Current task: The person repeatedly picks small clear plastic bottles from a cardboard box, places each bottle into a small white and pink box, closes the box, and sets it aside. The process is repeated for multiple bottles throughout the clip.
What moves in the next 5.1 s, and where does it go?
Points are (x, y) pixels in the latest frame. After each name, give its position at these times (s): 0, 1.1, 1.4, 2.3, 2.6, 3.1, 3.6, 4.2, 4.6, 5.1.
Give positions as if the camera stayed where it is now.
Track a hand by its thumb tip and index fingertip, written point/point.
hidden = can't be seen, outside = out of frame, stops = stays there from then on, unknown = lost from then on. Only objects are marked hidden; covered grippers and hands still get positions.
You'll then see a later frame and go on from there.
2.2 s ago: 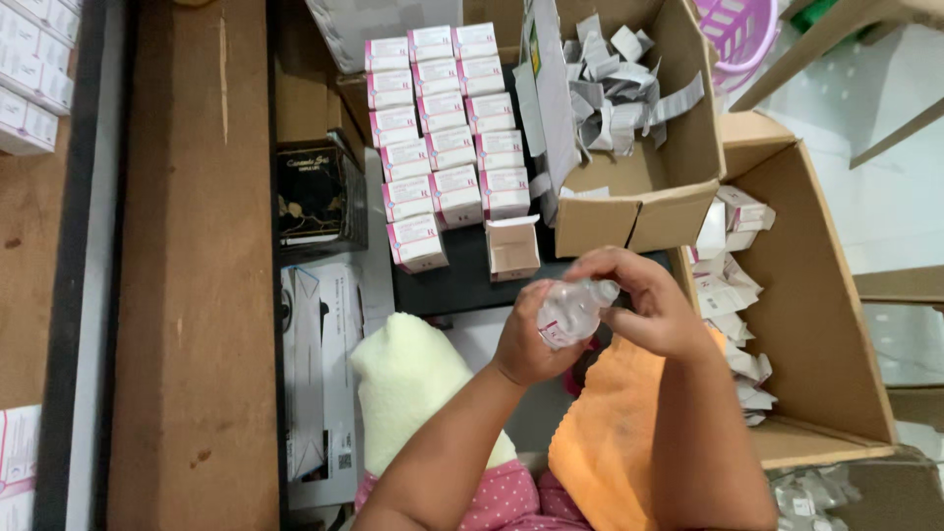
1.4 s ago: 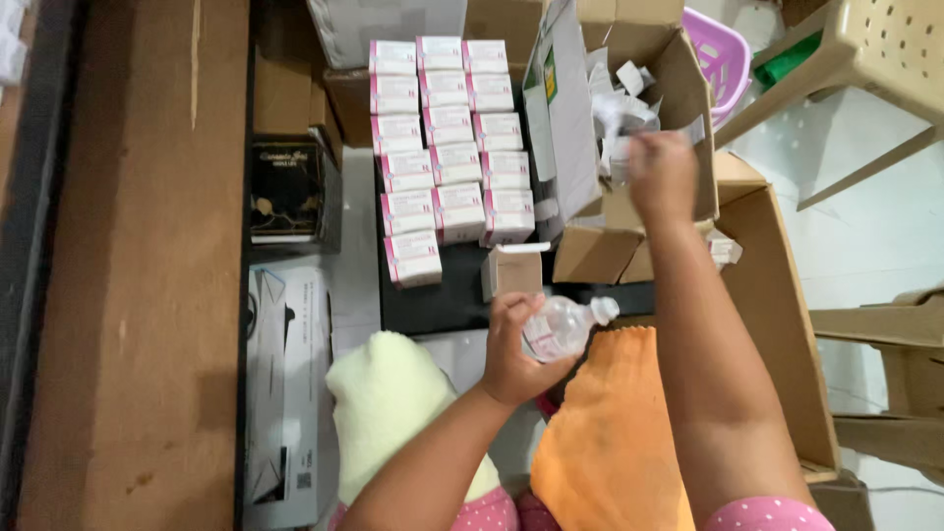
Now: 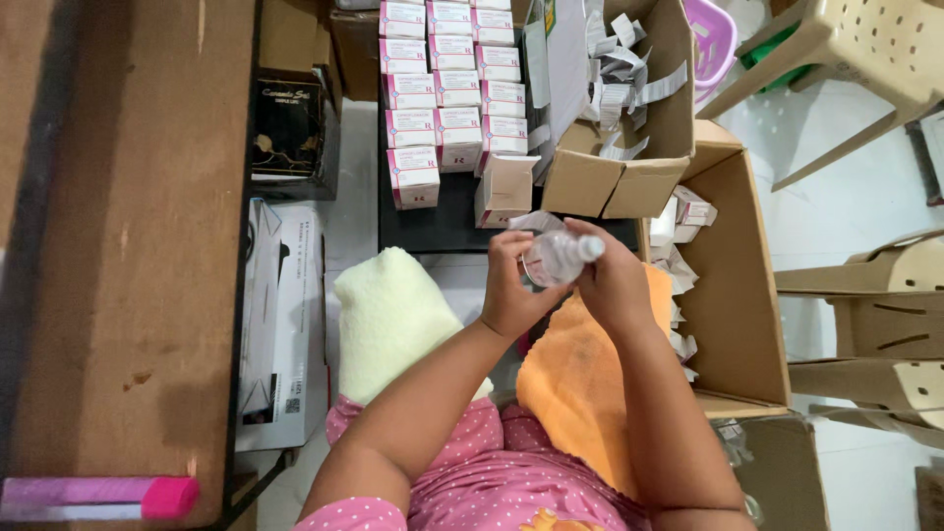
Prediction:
small clear plastic bottle: (559, 257) (573, 273) (552, 254) (511, 189) (527, 175) (521, 183) (518, 191) stops
left hand: (571, 285)/(532, 244) (568, 297)/(557, 242) (548, 276)/(537, 241) (513, 238)/(489, 188) (507, 242)/(487, 190) (505, 244)/(489, 192) (507, 245)/(485, 194) (516, 248)/(480, 195) stops
right hand: (586, 266)/(572, 226) (558, 292)/(579, 246) (551, 275)/(564, 250) (507, 209)/(518, 179) (510, 194)/(542, 164) (504, 203)/(539, 174) (498, 207)/(532, 170) (499, 219)/(525, 183) (500, 220)/(525, 178) (493, 215)/(527, 180)

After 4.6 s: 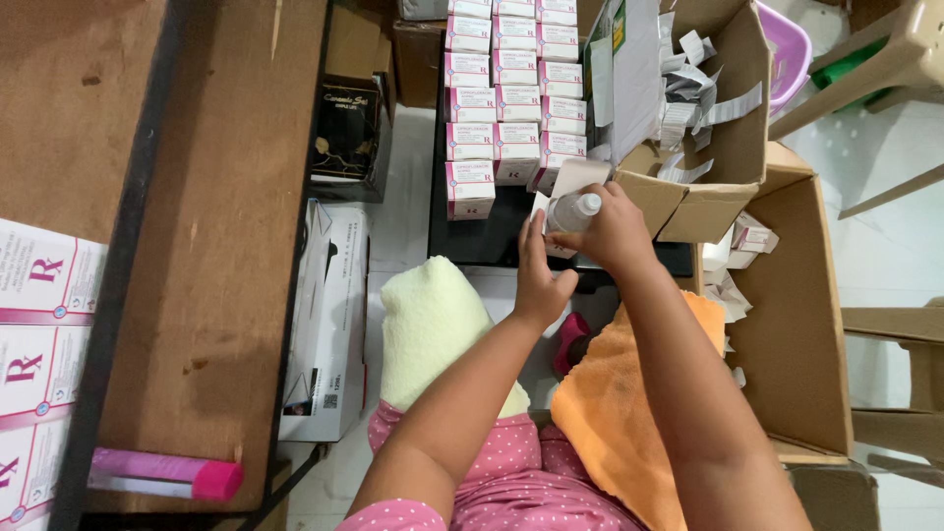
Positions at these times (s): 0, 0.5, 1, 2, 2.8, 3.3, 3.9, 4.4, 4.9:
small white and pink box: (563, 217) (568, 215) (579, 217) (577, 217) (574, 229) (579, 233) (578, 231) (477, 306) outside
left hand: (566, 270)/(536, 212) (568, 272)/(538, 215) (576, 273)/(559, 217) (575, 272)/(562, 221) (576, 271)/(550, 220) (575, 277)/(558, 225) (570, 278)/(573, 242) (504, 300)/(509, 248) outside
right hand: (553, 240)/(583, 199) (545, 233)/(585, 201) (560, 245)/(588, 211) (592, 201)/(606, 152) (588, 232)/(586, 221) (585, 240)/(582, 230) (582, 250)/(581, 233) (546, 251)/(551, 227) (520, 247)/(521, 240)

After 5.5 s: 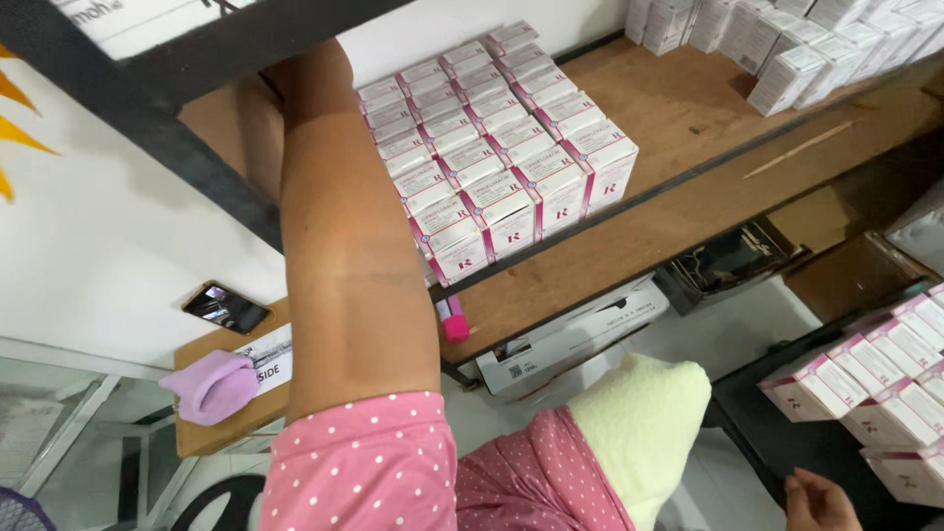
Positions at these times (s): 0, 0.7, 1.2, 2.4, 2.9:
small white and pink box: (811, 392) (812, 379) (812, 370) (723, 294) (743, 271)
left hand: (411, 164)/(412, 145) (861, 328)/(876, 307) (805, 407)/(827, 331) (733, 342)/(759, 265) (697, 351)/(721, 272)
right hand: (790, 457)/(796, 459) (775, 461)/(784, 457) (783, 465)/(793, 462) (690, 358)/(778, 310) (706, 320)/(773, 259)

